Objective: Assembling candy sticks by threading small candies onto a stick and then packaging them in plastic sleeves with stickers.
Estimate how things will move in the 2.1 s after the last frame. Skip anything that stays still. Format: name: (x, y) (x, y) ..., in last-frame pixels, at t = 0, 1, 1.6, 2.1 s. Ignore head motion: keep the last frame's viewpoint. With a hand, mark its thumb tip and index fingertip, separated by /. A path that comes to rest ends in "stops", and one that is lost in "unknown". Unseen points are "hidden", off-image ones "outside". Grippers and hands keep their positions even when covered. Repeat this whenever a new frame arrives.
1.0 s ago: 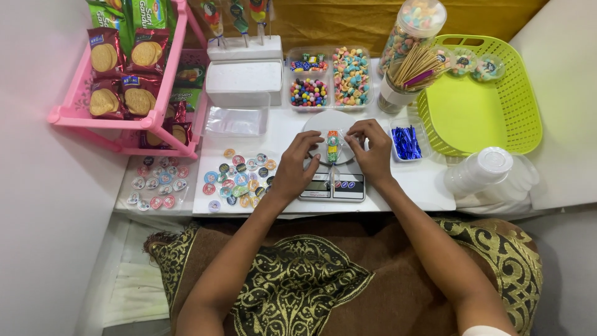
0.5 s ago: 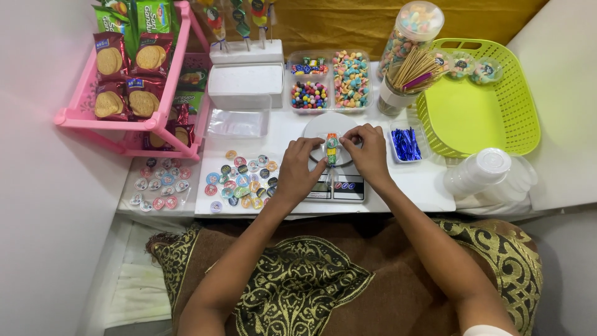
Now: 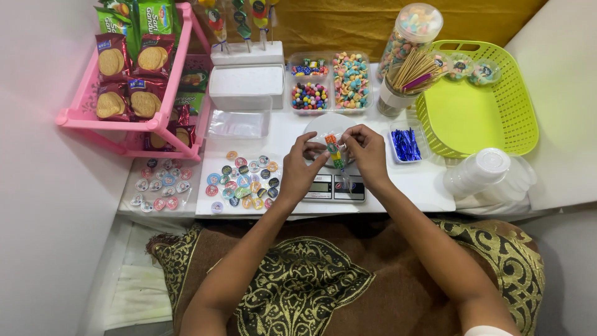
left hand: (328, 153)/(317, 136) (329, 149)/(321, 149) stops
right hand: (344, 137)/(341, 138) (332, 144)/(340, 144) stops

